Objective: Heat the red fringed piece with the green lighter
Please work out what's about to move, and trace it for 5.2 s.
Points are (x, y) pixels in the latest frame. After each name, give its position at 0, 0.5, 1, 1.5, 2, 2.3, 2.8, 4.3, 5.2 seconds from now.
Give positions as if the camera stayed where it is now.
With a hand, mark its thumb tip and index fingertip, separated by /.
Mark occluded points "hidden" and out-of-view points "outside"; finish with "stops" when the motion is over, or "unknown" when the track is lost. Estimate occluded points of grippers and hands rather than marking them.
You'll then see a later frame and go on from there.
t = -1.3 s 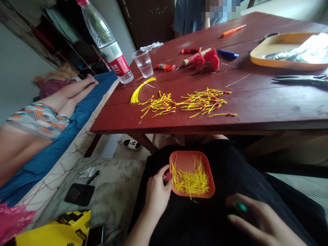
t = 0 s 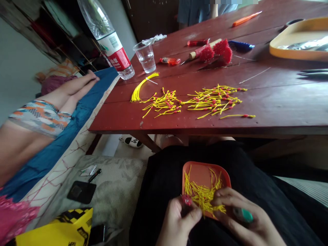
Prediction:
green lighter: (242, 215) (222, 221) (219, 217) (220, 215) (217, 217) (217, 214) (216, 213) (220, 216) (215, 215)
red fringed piece: (187, 201) (183, 200) (180, 202) (179, 203) (178, 202) (179, 202) stops
short yellow cord: hidden (198, 216) (195, 213) (196, 210) (196, 212) (196, 210) stops
left hand: (200, 208)/(195, 207) (190, 202)/(193, 206) (187, 201)/(187, 208) (186, 201)/(186, 211) (188, 204)/(188, 208) (187, 204)/(188, 207) (188, 204)/(187, 208) (188, 202)/(185, 213) (190, 206)/(187, 211)
right hand: (212, 212)/(209, 211) (203, 221)/(207, 231) (200, 217)/(208, 231) (202, 214)/(210, 227) (201, 216)/(211, 230) (200, 213)/(210, 227) (199, 212)/(209, 226) (202, 213)/(213, 226) (199, 210)/(207, 224)

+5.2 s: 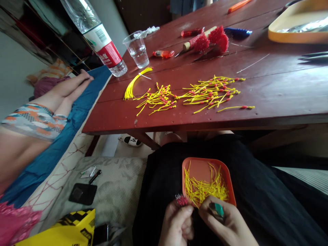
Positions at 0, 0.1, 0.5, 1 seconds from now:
left hand: (191, 203)/(188, 208) (191, 203)/(189, 208) (194, 204)/(195, 212) (191, 203)/(192, 211)
right hand: (200, 208)/(208, 220) (200, 209)/(209, 221) (200, 209)/(209, 222) (198, 210)/(199, 220)

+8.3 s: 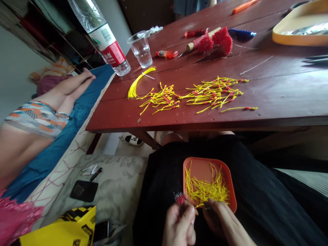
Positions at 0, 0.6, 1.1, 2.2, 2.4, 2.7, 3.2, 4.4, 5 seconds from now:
green lighter: (210, 209) (210, 209) (210, 209) (209, 207) (207, 213) (204, 223) (206, 228) (204, 221) (204, 221)
red fringed piece: (180, 200) (181, 200) (181, 200) (176, 203) (175, 211) (174, 219) (175, 221) (176, 216) (177, 216)
short yellow cord: (199, 206) (200, 206) (200, 206) (195, 207) (195, 215) (196, 223) (197, 226) (197, 221) (197, 221)
left hand: (193, 205)/(192, 215) (193, 204)/(192, 214) (193, 204)/(193, 215) (189, 209)/(190, 217) (187, 218)/(189, 226) (188, 228)/(190, 232) (190, 231)/(191, 236) (188, 225)/(190, 231) (189, 225)/(190, 230)
right hand: (208, 197)/(208, 214) (207, 196)/(210, 216) (209, 199)/(206, 211) (207, 206)/(206, 220) unknown

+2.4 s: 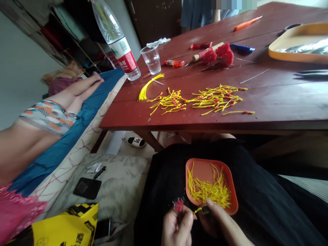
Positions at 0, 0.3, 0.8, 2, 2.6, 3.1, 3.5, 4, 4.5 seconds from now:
green lighter: (209, 209) (206, 218) (208, 221) (206, 216) (206, 216) stops
red fringed piece: (178, 206) (177, 212) (179, 214) (179, 210) stops
short yellow cord: (198, 210) (198, 216) stops
left hand: (190, 210)/(192, 220) (191, 219)/(192, 226) (193, 222)/(193, 229) (191, 218)/(192, 225) stops

